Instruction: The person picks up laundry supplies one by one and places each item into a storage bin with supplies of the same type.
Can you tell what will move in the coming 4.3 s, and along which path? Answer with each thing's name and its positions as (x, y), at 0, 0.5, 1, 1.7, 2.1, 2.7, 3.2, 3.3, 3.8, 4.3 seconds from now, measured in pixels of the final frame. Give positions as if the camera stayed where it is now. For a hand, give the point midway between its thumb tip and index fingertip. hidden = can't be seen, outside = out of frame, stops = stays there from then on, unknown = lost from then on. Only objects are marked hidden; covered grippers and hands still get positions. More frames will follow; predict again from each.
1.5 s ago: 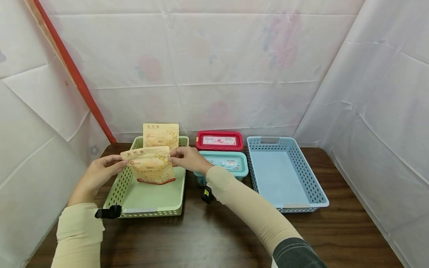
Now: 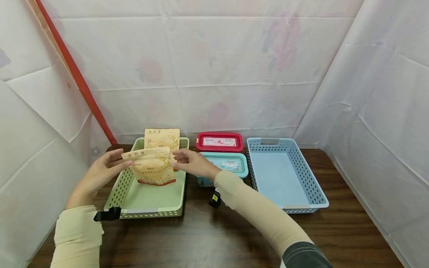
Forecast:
left hand: (120, 156) (115, 154) (111, 157) (127, 159) (141, 159) (162, 163) (173, 164) (175, 164) (180, 164) (188, 160)
right hand: (165, 159) (171, 161) (175, 162) (193, 160) (205, 160) (219, 162) (226, 164) (227, 164) (234, 163) (238, 160)

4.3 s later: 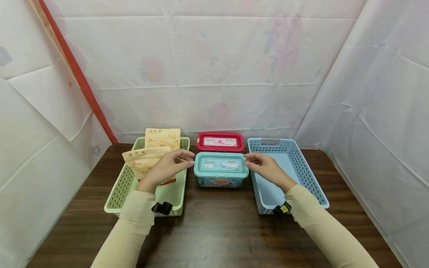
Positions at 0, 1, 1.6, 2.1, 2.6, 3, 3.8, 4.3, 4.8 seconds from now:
teal laundry pod box: (221, 170) (221, 170) (221, 170) (222, 169) (221, 172) (220, 176) (221, 181) stops
left hand: (188, 160) (192, 157) (191, 159) (192, 159) (191, 163) (190, 167) (189, 173) stops
right hand: (238, 160) (240, 159) (239, 160) (238, 160) (237, 163) (238, 167) (238, 172) stops

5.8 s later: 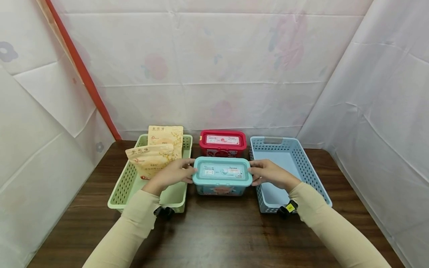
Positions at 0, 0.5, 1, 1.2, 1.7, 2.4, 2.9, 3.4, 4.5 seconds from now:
teal laundry pod box: (222, 176) (223, 172) (224, 168) (224, 167) (227, 165) (237, 163) (246, 161) (257, 158) (280, 156)
left hand: (191, 166) (191, 160) (190, 158) (190, 158) (192, 155) (203, 151) (211, 149) (222, 146) (246, 144)
right hand: (241, 167) (244, 162) (246, 158) (247, 158) (250, 156) (261, 153) (270, 150) (281, 149) (304, 152)

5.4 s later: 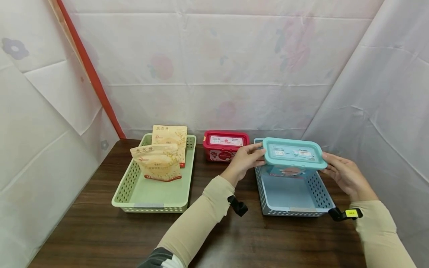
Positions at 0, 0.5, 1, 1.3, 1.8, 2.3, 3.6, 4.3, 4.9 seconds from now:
right hand: (318, 156) (317, 155) (312, 151) (310, 151) (307, 151) stops

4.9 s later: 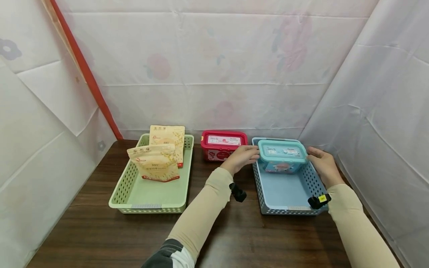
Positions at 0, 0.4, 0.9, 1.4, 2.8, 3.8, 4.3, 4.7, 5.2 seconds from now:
left hand: (254, 149) (249, 146) (241, 140) (230, 136) (206, 133) (201, 131) (197, 133) stops
right hand: (304, 151) (302, 148) (292, 144) (271, 142) (244, 143) (241, 140) (239, 138) (238, 142) (239, 145)

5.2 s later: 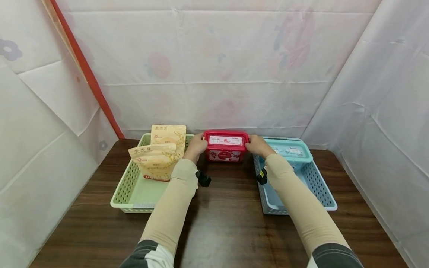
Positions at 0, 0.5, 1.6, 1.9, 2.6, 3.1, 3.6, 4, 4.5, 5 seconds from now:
red laundry pod box: (226, 146) (226, 150) (225, 163) (225, 167) (224, 175) (224, 174) (225, 175) (224, 175) (225, 173) (226, 166)
left hand: (200, 136) (201, 141) (198, 158) (197, 159) (195, 172) (194, 167) (193, 166) (194, 166) (194, 163) (192, 158)
right hand: (240, 145) (241, 147) (243, 161) (243, 163) (243, 173) (243, 171) (242, 170) (242, 167) (243, 165) (247, 156)

